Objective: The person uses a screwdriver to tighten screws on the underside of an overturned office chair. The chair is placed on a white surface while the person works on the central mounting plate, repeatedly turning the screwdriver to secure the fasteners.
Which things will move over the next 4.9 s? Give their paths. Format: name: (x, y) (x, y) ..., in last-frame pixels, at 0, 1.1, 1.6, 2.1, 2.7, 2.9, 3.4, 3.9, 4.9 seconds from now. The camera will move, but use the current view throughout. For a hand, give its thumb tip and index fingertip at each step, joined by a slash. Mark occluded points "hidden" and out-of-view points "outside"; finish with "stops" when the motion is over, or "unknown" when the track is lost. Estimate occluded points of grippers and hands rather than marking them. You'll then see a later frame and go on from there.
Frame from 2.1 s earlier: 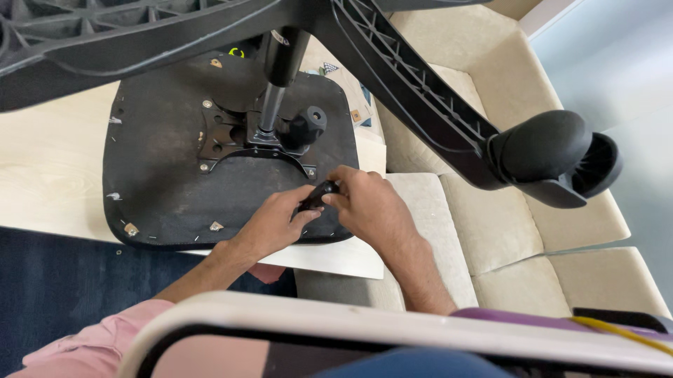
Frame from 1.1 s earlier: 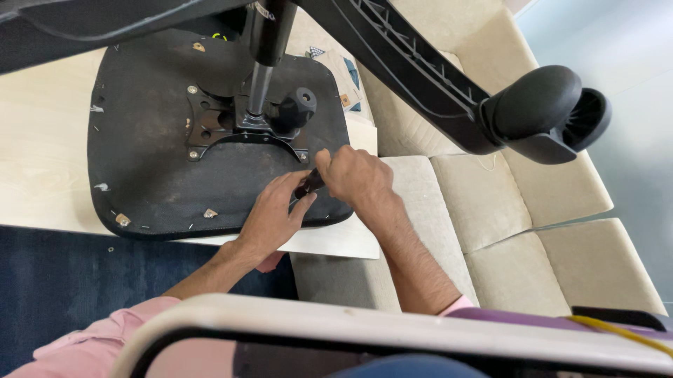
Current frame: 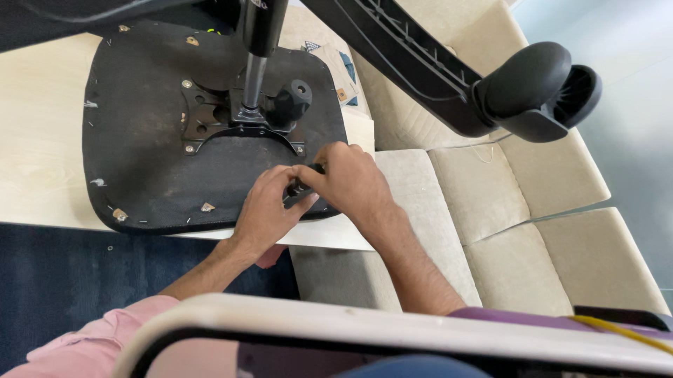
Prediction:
black-handled screwdriver: (300, 185) (289, 187) (298, 187) (293, 187) (295, 180) (294, 183) (283, 188) (280, 196) (286, 191)
left hand: (314, 197)/(306, 177) (305, 195)/(299, 187) (308, 199)/(302, 188) (286, 204)/(283, 203) (281, 204)/(282, 200) (283, 205)/(282, 205) (289, 204)/(283, 205) stops
right hand: (301, 175)/(324, 180) (293, 169)/(325, 180) (321, 194)/(317, 179) (300, 182)/(321, 179) (304, 182)/(298, 148) (322, 179)/(303, 156) (285, 185)/(302, 170) (277, 176)/(299, 179) (303, 194)/(275, 189)

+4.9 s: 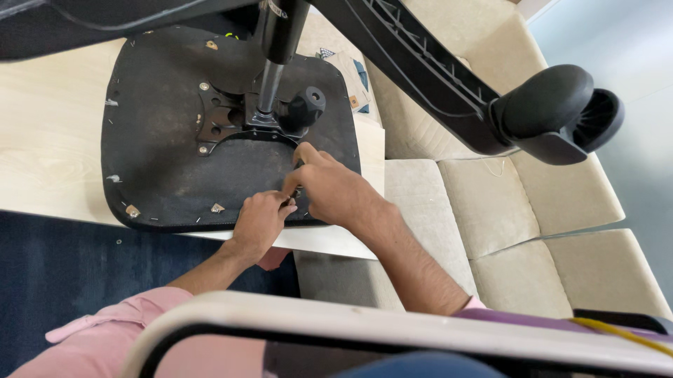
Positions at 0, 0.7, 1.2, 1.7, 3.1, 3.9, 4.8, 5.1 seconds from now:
black-handled screwdriver: (296, 192) (301, 188) (299, 184) (303, 189) (310, 189) (310, 191) (320, 197) (321, 190)
left hand: (297, 207)/(288, 206) (295, 209)/(283, 207) (295, 211)/(284, 209) (296, 213)/(285, 208) (298, 217)/(290, 206) (303, 214)/(295, 204) (300, 221)/(294, 213) (300, 215)/(300, 208)
right hand: (313, 197)/(285, 190) (286, 204)/(303, 182) (293, 186)/(306, 161) (304, 181)/(325, 186) (326, 187)/(298, 182) (317, 197)/(308, 186) (332, 186)/(344, 194) (311, 184)/(321, 166)

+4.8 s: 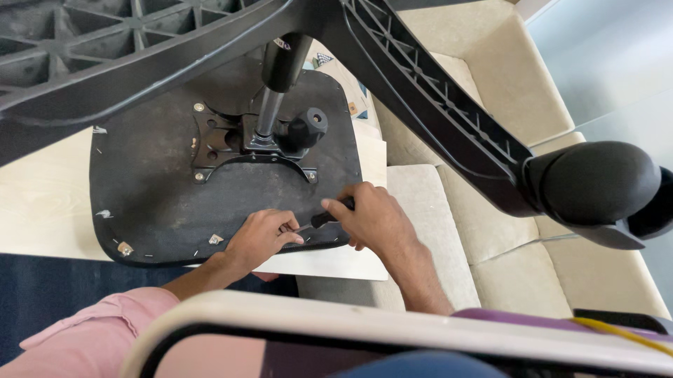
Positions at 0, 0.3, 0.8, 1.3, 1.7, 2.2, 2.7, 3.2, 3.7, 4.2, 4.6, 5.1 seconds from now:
black-handled screwdriver: (322, 218) (323, 213) (319, 212) (310, 222) (316, 219) (317, 215) (313, 210) (307, 220) (321, 220) (326, 224) (321, 222) (319, 223)
left hand: (301, 241)/(295, 232) (302, 236)/(300, 227) (293, 235)/(293, 228) (297, 237)/(285, 231) (301, 243)/(291, 237) (302, 238)/(289, 232) (302, 236)/(299, 230) (295, 233)/(299, 232) (310, 231)/(315, 214) (324, 238)/(322, 215) (320, 233)/(319, 207) (328, 234)/(325, 208)
right hand: (334, 212)/(347, 217) (313, 214)/(323, 192) (311, 218)/(316, 196) (317, 209)/(327, 208) (313, 216)/(329, 204) (331, 226)/(324, 206) (333, 217)/(326, 182) (317, 244)/(294, 228) (342, 227)/(328, 209) (338, 222)/(337, 208) (332, 227)/(323, 208) (328, 220)/(342, 199)

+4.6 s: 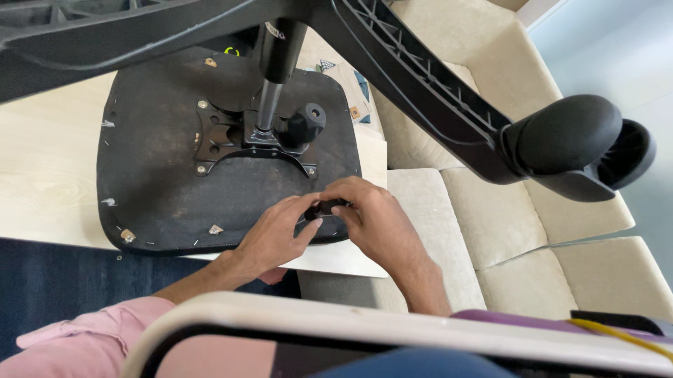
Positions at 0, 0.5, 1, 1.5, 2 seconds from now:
right hand: (328, 210)/(320, 192) (326, 206)/(340, 187) (325, 210)/(339, 205) (322, 207)/(328, 181) (332, 212)/(325, 191)

